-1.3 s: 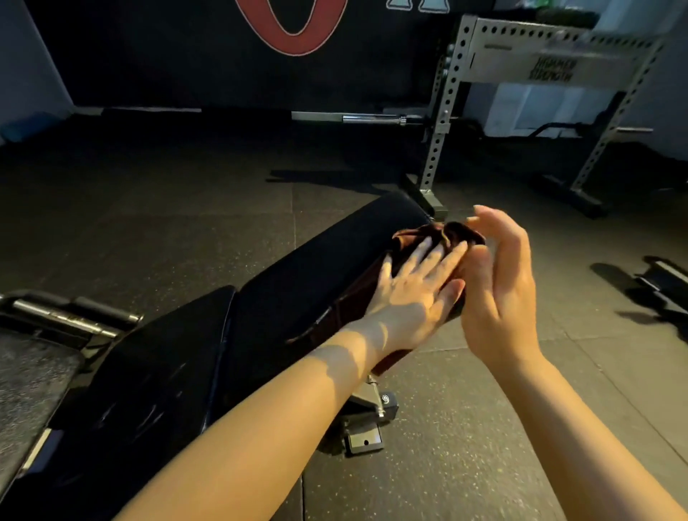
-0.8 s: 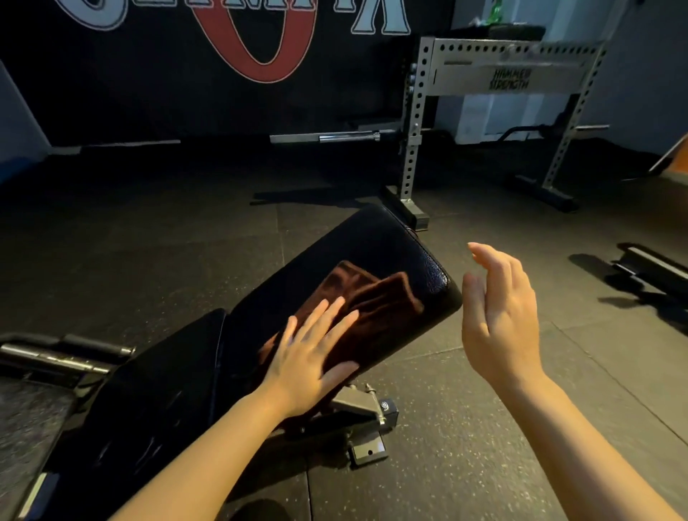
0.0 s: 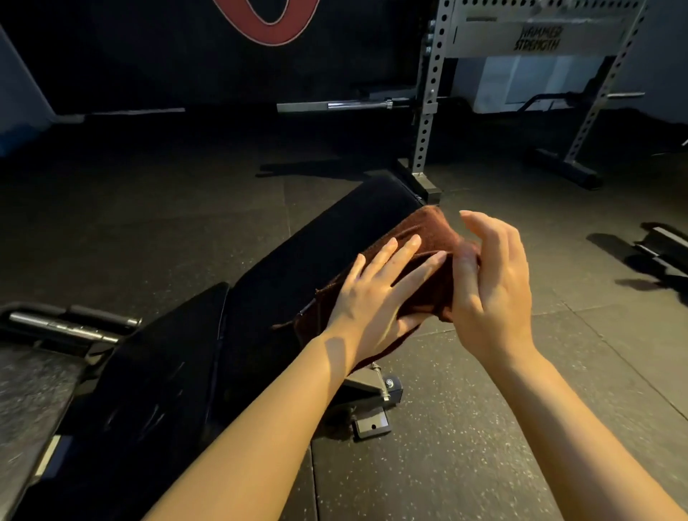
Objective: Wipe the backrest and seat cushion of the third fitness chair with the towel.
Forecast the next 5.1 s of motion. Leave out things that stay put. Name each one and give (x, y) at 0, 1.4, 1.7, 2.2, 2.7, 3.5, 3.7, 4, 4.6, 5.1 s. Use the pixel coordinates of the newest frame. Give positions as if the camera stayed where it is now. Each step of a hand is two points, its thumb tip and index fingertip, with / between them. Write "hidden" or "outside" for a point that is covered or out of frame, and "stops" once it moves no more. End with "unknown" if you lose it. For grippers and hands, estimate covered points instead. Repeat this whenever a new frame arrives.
brown towel: (387, 279) (263, 299) (260, 317) (304, 341) (298, 356) (293, 327) (268, 307) (341, 250) (257, 337) (180, 422)
left hand: (421, 311)/(438, 250) (275, 268)/(252, 265) (270, 301)/(256, 292) (326, 382)/(325, 319) (292, 416)/(287, 337) (312, 305)/(304, 270) (271, 278)/(254, 275) (359, 233)/(340, 217) (263, 320)/(251, 311) (172, 386)/(175, 369)
right hand: (464, 242)/(463, 214) (313, 282)/(316, 273) (314, 284)/(318, 271) (361, 247)/(356, 240) (351, 257)/(350, 246) (354, 253)/(350, 250) (354, 253)/(352, 250) (353, 256)/(352, 251) (352, 264)/(356, 261) (261, 330)/(274, 318)

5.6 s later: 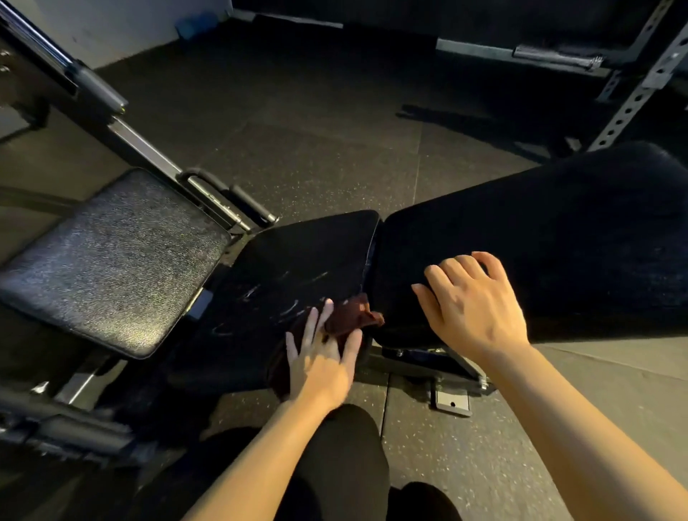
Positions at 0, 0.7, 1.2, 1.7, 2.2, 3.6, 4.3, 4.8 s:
brown towel: (328, 335) (348, 267) (331, 323) (347, 289) (325, 322) (305, 347) (284, 346) (299, 346)
left hand: (354, 320)/(342, 299) (367, 231)/(345, 234) (361, 315)/(347, 307) (359, 246)/(343, 247) (355, 341)/(341, 300) (286, 384)/(306, 335) (279, 386)/(298, 338) (319, 374)/(320, 319)
right hand: (422, 280)/(435, 282) (421, 273)/(434, 279) (424, 269)/(438, 282) (425, 269)/(438, 280) (427, 279)/(441, 291) (355, 345)/(377, 313) (274, 347)/(285, 325) (303, 290)/(310, 287)

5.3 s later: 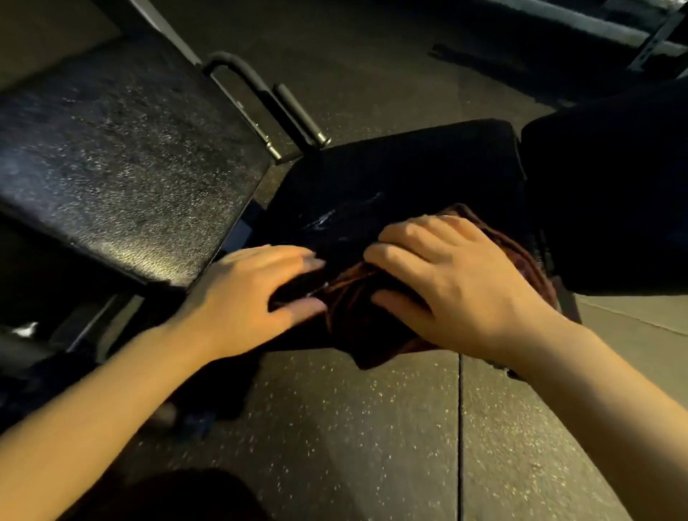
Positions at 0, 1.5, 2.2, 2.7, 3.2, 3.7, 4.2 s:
brown towel: (430, 290) (311, 306) (299, 299) (336, 214) (310, 279) (411, 203) (308, 258)
left hand: (336, 298)/(336, 252) (159, 351)/(151, 319) (144, 331)/(137, 310) (146, 338)/(132, 297) (164, 354)/(165, 291) (174, 338)/(160, 285) (169, 337)/(158, 286)
right hand: (379, 290)/(370, 249) (210, 342)/(201, 321) (203, 326)/(217, 277) (271, 204)/(285, 177) (235, 278)/(250, 246) (337, 189)/(362, 164) (236, 249)/(242, 230)

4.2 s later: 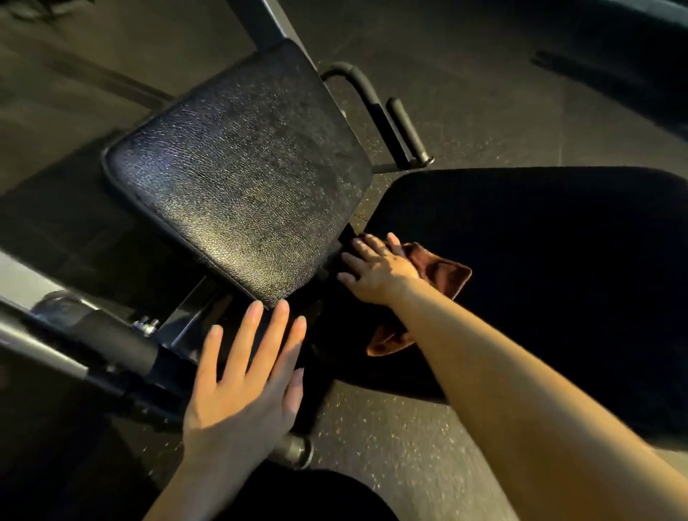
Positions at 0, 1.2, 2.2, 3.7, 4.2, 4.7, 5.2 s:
brown towel: (409, 290) (605, 296) (530, 244) (425, 326) (609, 307) (459, 334) outside
left hand: (286, 365)/(284, 314) (278, 359)/(284, 316) (297, 363)/(288, 314) (290, 365)/(285, 320) (298, 369)/(294, 323) (360, 376)/(374, 325) outside
right hand: (340, 271)/(343, 249) (553, 252)/(583, 223) (475, 216)/(503, 189) (398, 301)/(402, 268) (544, 278)/(588, 242) (458, 301)/(448, 272) outside

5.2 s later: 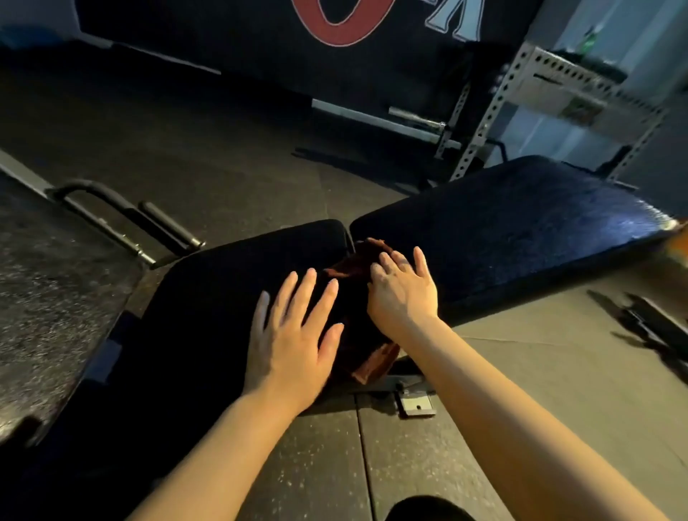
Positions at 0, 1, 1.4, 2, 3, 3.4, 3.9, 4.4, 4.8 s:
brown towel: (371, 303) (404, 292) (567, 235) (477, 279) (407, 294) (295, 333) (155, 410) (147, 397) outside
left hand: (333, 327)/(326, 286) (366, 342)/(352, 311) (371, 340)/(353, 315) (366, 337)/(350, 309) (323, 307)/(323, 311) (229, 355)/(242, 328) outside outside outside
right hand: (369, 280)/(371, 256) (408, 258)/(408, 253) (576, 209)/(589, 203) (493, 250)/(494, 250) (405, 224)/(409, 263) (298, 337)/(281, 314) (134, 430)/(119, 404) (153, 351)/(151, 361) outside

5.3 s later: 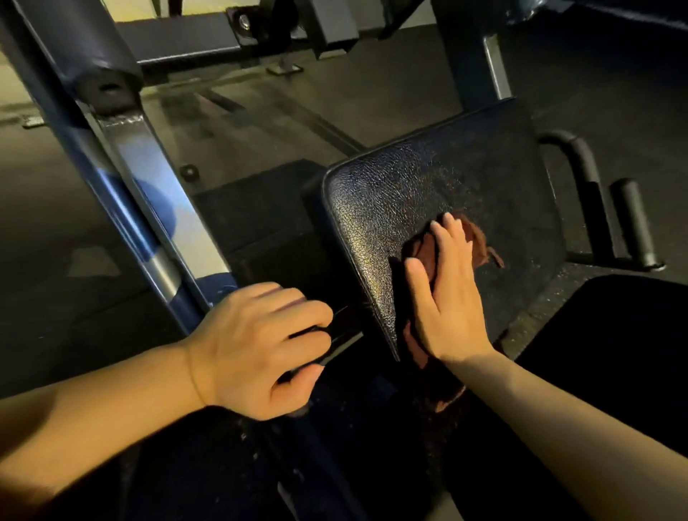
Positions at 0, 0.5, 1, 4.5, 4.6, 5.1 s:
brown towel: (443, 295) (441, 318) (412, 246) (434, 126) (461, 113) (375, 150)
left hand: (319, 357)/(312, 347) (316, 337)/(312, 348) (308, 337)/(305, 350) (306, 316)/(338, 268) (315, 287)/(334, 267) (357, 251)/(338, 153)
right hand: (406, 257)/(432, 223) (397, 325)/(418, 262) (364, 246)/(417, 180) (414, 113)/(427, 122) (437, 103)/(459, 108) (355, 144)/(362, 155)

